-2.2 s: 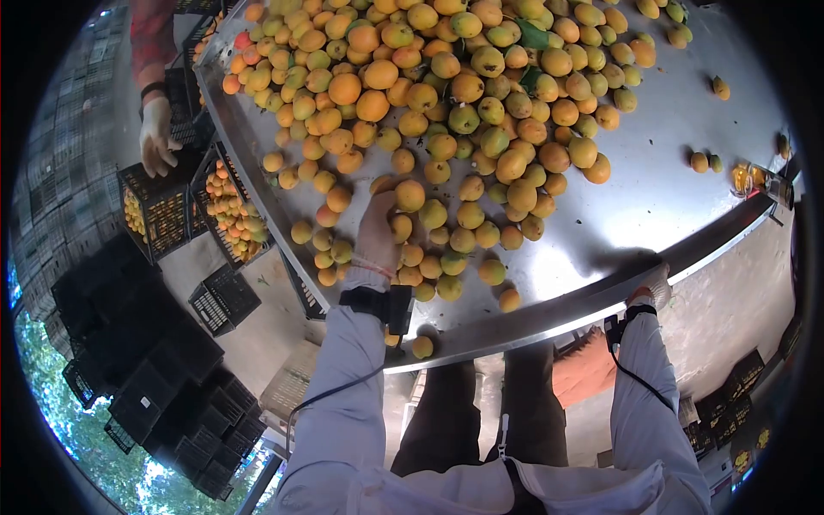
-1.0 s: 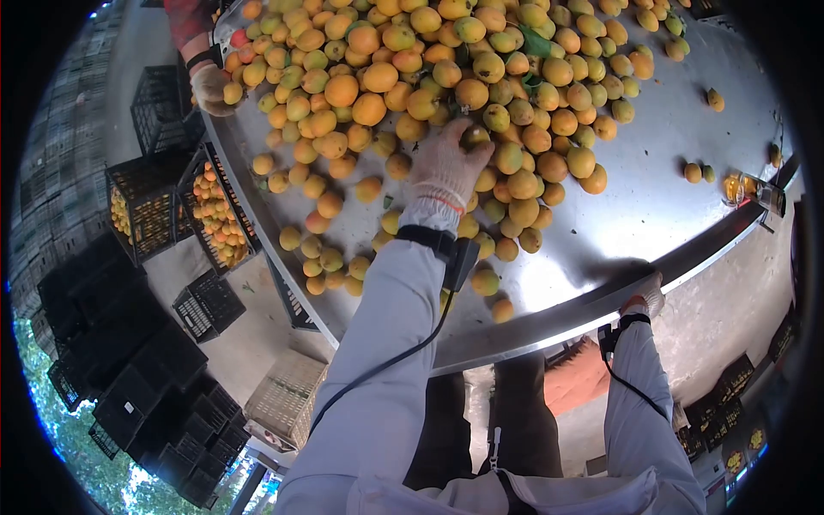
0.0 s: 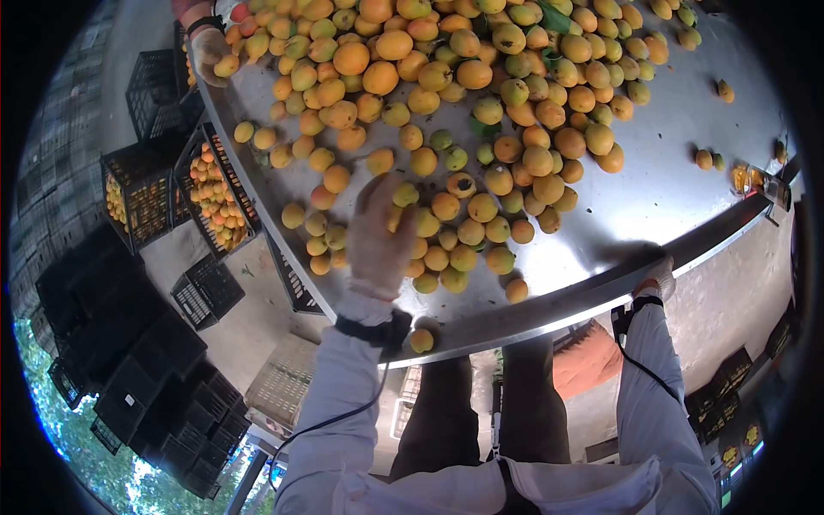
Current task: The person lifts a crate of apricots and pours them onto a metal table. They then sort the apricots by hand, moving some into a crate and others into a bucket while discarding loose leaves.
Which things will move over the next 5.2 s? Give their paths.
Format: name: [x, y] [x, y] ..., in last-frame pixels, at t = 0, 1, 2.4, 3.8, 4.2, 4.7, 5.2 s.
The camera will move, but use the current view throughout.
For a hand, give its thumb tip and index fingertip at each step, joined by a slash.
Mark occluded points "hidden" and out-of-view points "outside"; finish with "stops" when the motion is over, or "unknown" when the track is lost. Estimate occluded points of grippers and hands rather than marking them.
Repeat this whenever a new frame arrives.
handful of small green apricots: [453, 156] [507, 204] [289, 281] hidden hidden hidden hidden
handful of yellow-green apricots: hidden hidden hidden [428, 222] [464, 216] [531, 149] [532, 163]
left hand: [408, 206]/[385, 178] [522, 208]/[511, 185] [282, 286]/[268, 282] [449, 245]/[439, 226] [474, 214]/[471, 198] [561, 178]/[552, 166] [532, 164]/[529, 162]

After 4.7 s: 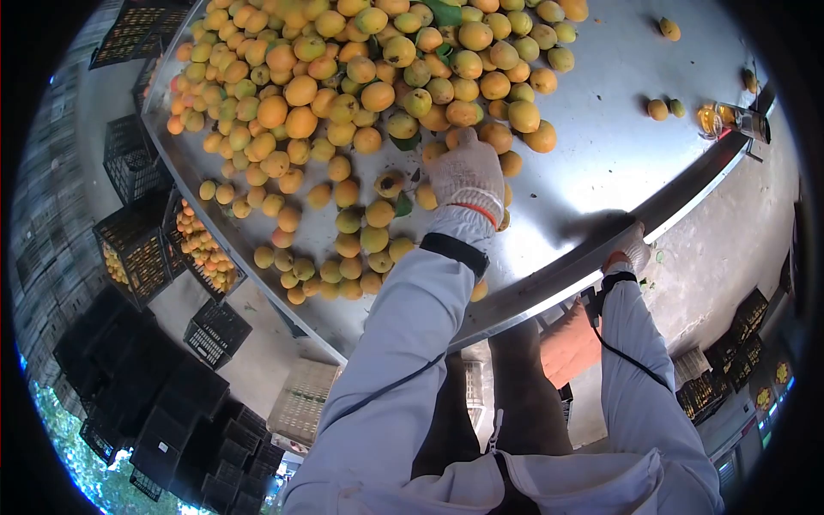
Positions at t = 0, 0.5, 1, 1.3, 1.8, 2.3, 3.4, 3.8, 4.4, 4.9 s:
handful of yellow-green apricots: [451, 152] [439, 171] [405, 81] [426, 139] [261, 325] hidden hidden hidden hidden hidden
handful of greenish apricots: hidden hidden hidden hidden [425, 156] [425, 156] [426, 173] [426, 137] [442, 131] [460, 121]
left hand: [487, 173]/[476, 163] [433, 174]/[440, 169] [443, 81]/[406, 73] [449, 140]/[428, 114] [254, 315]/[247, 316] [351, 226]/[339, 205] [439, 173]/[423, 142] [454, 134]/[446, 116] [477, 137]/[445, 120] [494, 120]/[463, 113]

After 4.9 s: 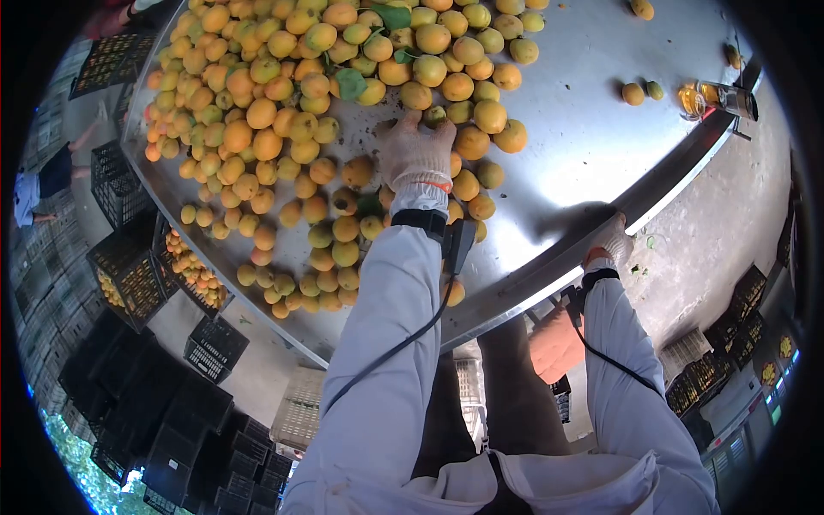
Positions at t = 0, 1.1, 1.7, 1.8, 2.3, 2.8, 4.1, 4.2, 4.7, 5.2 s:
handful of greenish apricots: [425, 125] [452, 166] [256, 314] [275, 320] hidden hidden hidden hidden hidden hidden
handful of yellow-green apricots: hidden hidden hidden hidden [411, 191] [352, 208] [335, 33] [321, 23] [314, 177] [331, 58]
left hand: [452, 124]/[421, 119] [454, 181]/[440, 158] [250, 320]/[246, 317] [260, 318]/[265, 314] [291, 317]/[284, 321] [274, 324]/[285, 324] [273, 304]/[275, 310] [275, 300]/[275, 306] [279, 315]/[278, 321] [274, 324]/[285, 322]
right hand: [620, 213]/[609, 222] [619, 212]/[607, 219] [610, 205]/[629, 206] [570, 192]/[589, 175] [407, 199]/[415, 186] [359, 219]/[359, 206] [333, 54]/[342, 31] [330, 44]/[337, 17] [318, 190]/[320, 172] [316, 72]/[333, 55]

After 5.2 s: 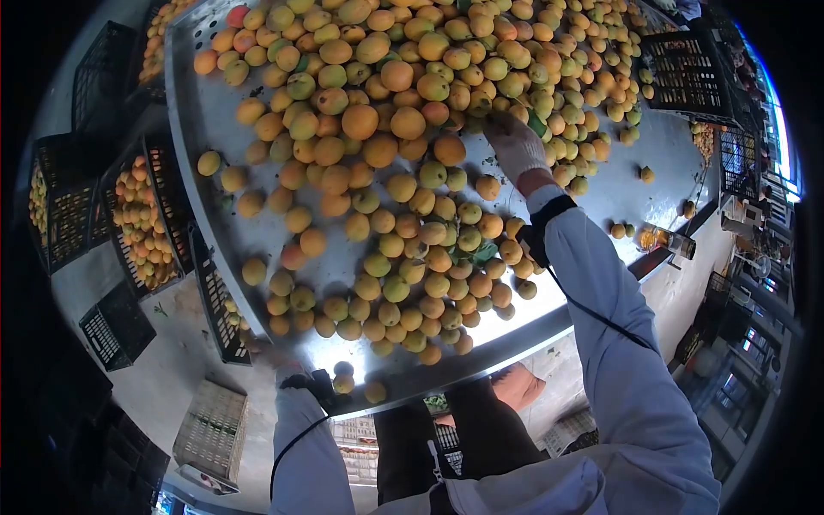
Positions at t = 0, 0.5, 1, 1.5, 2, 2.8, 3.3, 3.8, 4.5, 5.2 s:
handful of yellow-green apricots: [494, 126] [461, 182] [449, 185] [231, 329] hidden hidden hidden hidden hidden hidden
handful of yellow-green apricots: hidden hidden hidden hidden [365, 232] [490, 140] [513, 119] [536, 150] [524, 112] [533, 77]
right hand: [483, 129]/[489, 122] [457, 184]/[461, 161] [441, 199]/[446, 173] [223, 347]/[234, 312] [361, 243]/[362, 217] [483, 143]/[496, 129] [512, 118]/[519, 109] [526, 147]/[533, 137] [524, 125]/[533, 105] [517, 82]/[530, 66]

